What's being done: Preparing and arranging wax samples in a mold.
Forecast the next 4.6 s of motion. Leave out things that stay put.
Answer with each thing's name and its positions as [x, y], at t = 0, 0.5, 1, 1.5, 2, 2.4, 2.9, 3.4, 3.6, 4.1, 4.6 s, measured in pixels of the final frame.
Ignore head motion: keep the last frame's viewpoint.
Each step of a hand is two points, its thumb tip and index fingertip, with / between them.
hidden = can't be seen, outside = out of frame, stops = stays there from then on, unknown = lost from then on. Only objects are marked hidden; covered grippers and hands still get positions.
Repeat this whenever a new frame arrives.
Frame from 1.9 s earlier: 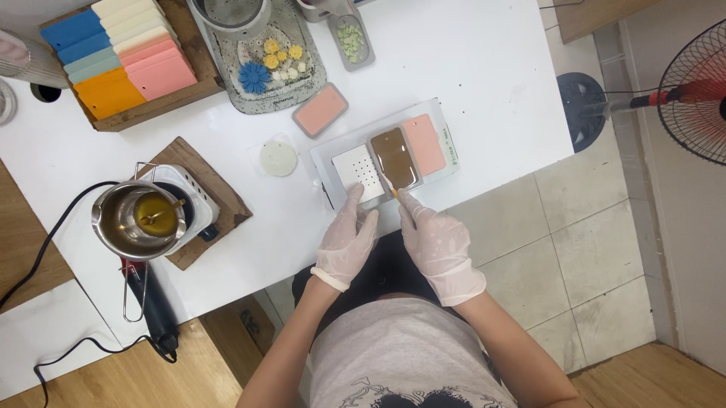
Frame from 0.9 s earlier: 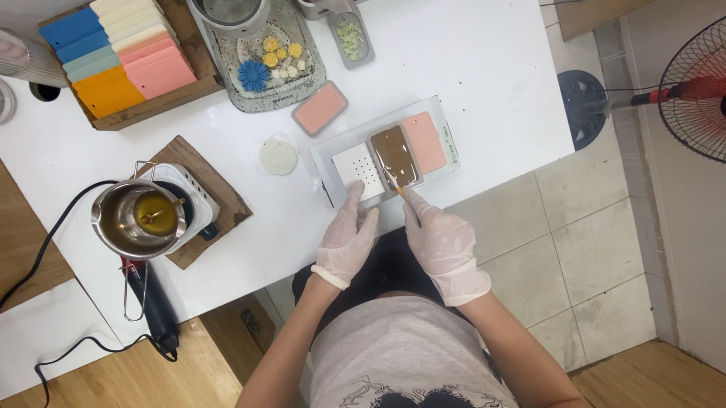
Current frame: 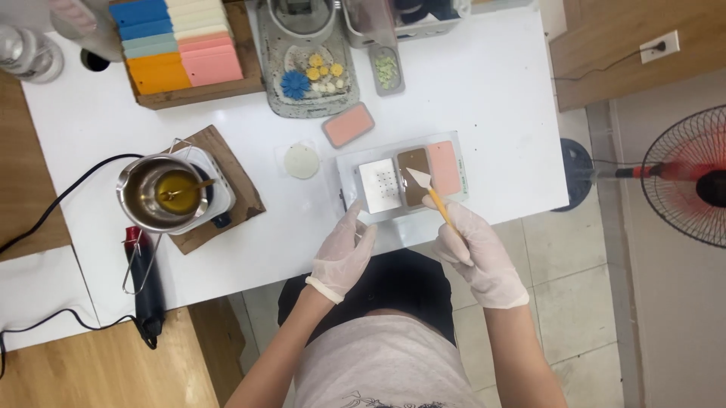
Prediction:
yellow-handled craft knife: [433, 196] [156, 276] [66, 263] outside outside outside outside [221, 264] [310, 251] [346, 263] [497, 237]
steel melting pot with wire handle: [162, 193] [162, 193] [166, 193] [177, 182] [161, 183] [158, 182] [154, 180] [166, 202] stops
left hand: [373, 230]/[360, 202] [196, 266]/[148, 247] [166, 260]/[148, 233] [184, 250]/[186, 245] [163, 247]/[182, 255] [161, 245]/[180, 253] [161, 245]/[179, 253] [148, 253]/[113, 239] [129, 253]/[70, 231] [226, 242]/[197, 209] [333, 145]/[315, 119]
right hand: [451, 205]/[423, 206] [281, 226]/[267, 204] [222, 220]/[205, 201] [227, 219]/[207, 203] [228, 221]/[204, 205] [229, 226]/[203, 208] [237, 239]/[236, 219] [382, 236]/[391, 214] [415, 234]/[424, 214] [394, 254]/[396, 245] [489, 244]/[497, 241]

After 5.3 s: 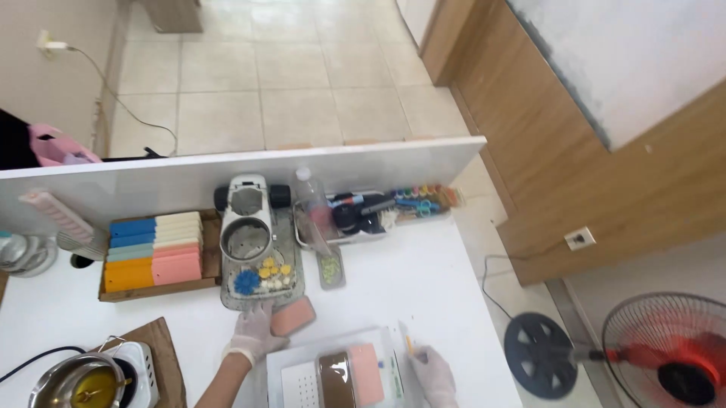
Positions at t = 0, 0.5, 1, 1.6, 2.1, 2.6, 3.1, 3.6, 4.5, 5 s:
yellow-handled craft knife: [410, 347] [387, 364] stops
gray mold with pink wax: [293, 316] [288, 320] [290, 345] [282, 405] outside [291, 373] [283, 377] [276, 366] outside outside
left hand: [284, 345]/[269, 301] [282, 347]/[271, 312] [301, 395]/[280, 355] [244, 380]/[266, 371] [236, 382]/[271, 371] [246, 370]/[270, 367] [234, 364]/[266, 364] [226, 341]/[270, 327] [210, 364]/[261, 373] [259, 387]/[280, 384]
right hand: [412, 358]/[418, 355] [428, 347]/[435, 342] [334, 344]/[320, 319] [317, 364]/[306, 362] [323, 364]/[305, 360] [323, 356]/[313, 350] [320, 360]/[306, 360] [314, 359]/[310, 347] [310, 368]/[298, 373] [300, 376]/[292, 379]

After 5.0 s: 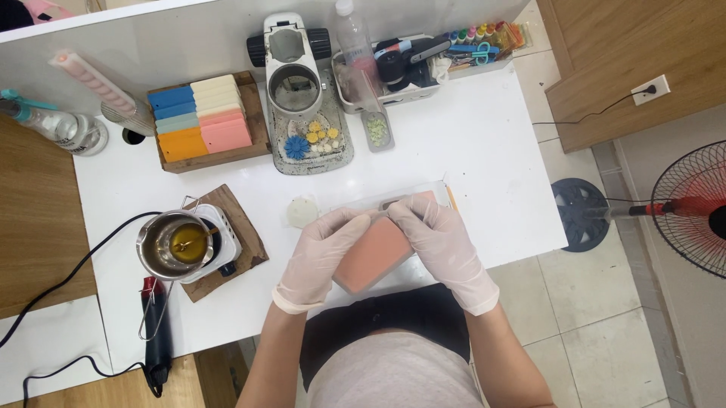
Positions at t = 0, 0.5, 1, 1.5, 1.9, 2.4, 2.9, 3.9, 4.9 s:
yellow-handled craft knife: [451, 198] [451, 198] [453, 194] [404, 189] [384, 192] [386, 194] [387, 200] [386, 201] [395, 202]
gray mold with pink wax: [372, 252] [357, 251] [351, 245] [350, 240] [353, 244] [357, 244] [359, 249] stops
left hand: [362, 219]/[377, 218] [329, 214]/[365, 208] [328, 213]/[358, 191] [338, 201]/[366, 187] [346, 205]/[375, 191] [351, 206]/[379, 192] [356, 208]/[381, 198] [359, 215]/[384, 209] [363, 214]/[388, 203]
right hand: [396, 210]/[386, 216] [460, 165]/[452, 169] [453, 201]/[463, 196] [432, 188]/[422, 168] [414, 196]/[398, 178] [417, 196]/[399, 183] [426, 199]/[399, 186] [414, 201]/[396, 187] [424, 200]/[405, 190]

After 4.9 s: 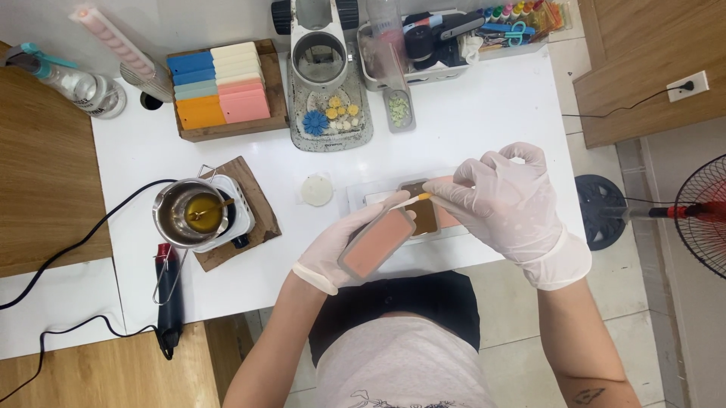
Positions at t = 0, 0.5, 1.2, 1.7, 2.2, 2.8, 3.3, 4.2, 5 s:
yellow-handled craft knife: [422, 197] [420, 197] [417, 198] [409, 192] [394, 196] [352, 205] [255, 198] [215, 182] [216, 186]
gray mold with pink wax: [378, 243] [377, 243] [377, 244] [371, 240] [359, 240] [327, 247] [248, 264] [112, 280] [114, 273]
left hand: [380, 204]/[406, 194] [380, 204]/[406, 196] [376, 205]/[402, 201] [367, 201]/[394, 193] [353, 201]/[382, 189] [314, 209]/[342, 193] [229, 237]/[257, 223] [74, 271]/[102, 244] [77, 262]/[106, 235]
right hand: [446, 194]/[428, 183] [441, 197]/[427, 186] [435, 197]/[422, 185] [425, 197]/[415, 178] [409, 199]/[405, 184] [365, 206]/[361, 192] [267, 203]/[260, 191] [227, 182]/[218, 177] [222, 184]/[229, 180]

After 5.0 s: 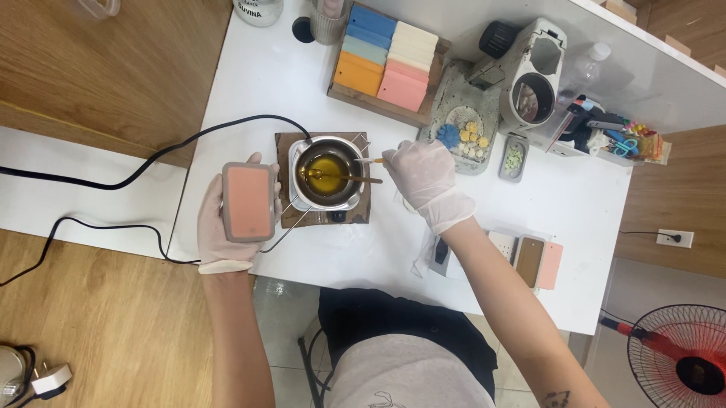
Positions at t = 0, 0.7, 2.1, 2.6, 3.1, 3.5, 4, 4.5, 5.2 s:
yellow-handled craft knife: [377, 160] [376, 164] [396, 162] [420, 234] hidden hidden hidden hidden hidden
gray mold with pink wax: [248, 202] [253, 201] [262, 202] [353, 209] [433, 239] [492, 253] [527, 259] [532, 261] [526, 249]
left hand: [220, 173]/[256, 157] [224, 173]/[260, 158] [238, 172]/[272, 156] [333, 171]/[371, 169] [423, 215]/[432, 209] [476, 224]/[483, 225] [526, 232]/[518, 232] [538, 233]/[529, 235] [514, 220]/[522, 226]
right hand: [387, 162]/[393, 161] [386, 166]/[394, 167] [405, 171]/[400, 160] [411, 240]/[414, 233] [410, 242]/[411, 227] [527, 252]/[508, 253] [555, 258]/[546, 259] [557, 250]/[545, 253] [562, 260]/[544, 257]

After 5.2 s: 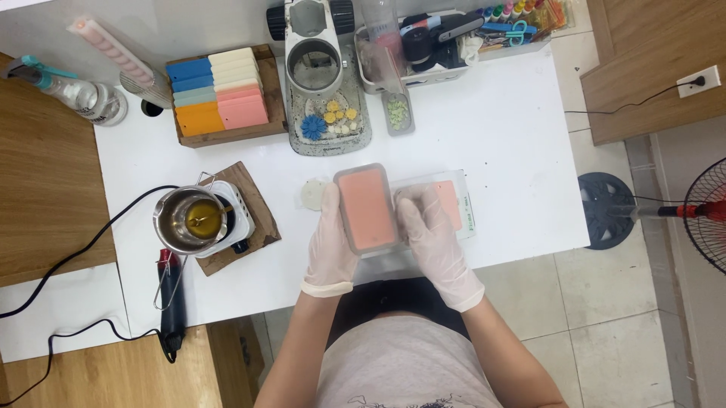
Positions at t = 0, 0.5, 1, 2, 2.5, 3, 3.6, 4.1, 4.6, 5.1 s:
gray mold with pink wax: [366, 209] [365, 210] [367, 212] [368, 204] [399, 242] [378, 231] [374, 233] [378, 235] [381, 236] [370, 231]
left hand: [328, 189]/[367, 183] [325, 189]/[362, 179] [326, 188]/[364, 180] [303, 201]/[334, 183] [368, 223]/[385, 214] [351, 216]/[363, 213] [345, 201]/[361, 200] [346, 201]/[365, 203] [346, 201]/[369, 205] [334, 199]/[361, 198]
right hand: [401, 203]/[396, 206] [389, 211]/[391, 222] [394, 215]/[390, 219] [409, 194]/[389, 187] [420, 181]/[395, 186] [402, 202]/[390, 206] [403, 202]/[395, 211] [410, 203]/[401, 212] [407, 201]/[398, 209] [395, 213]/[390, 213]

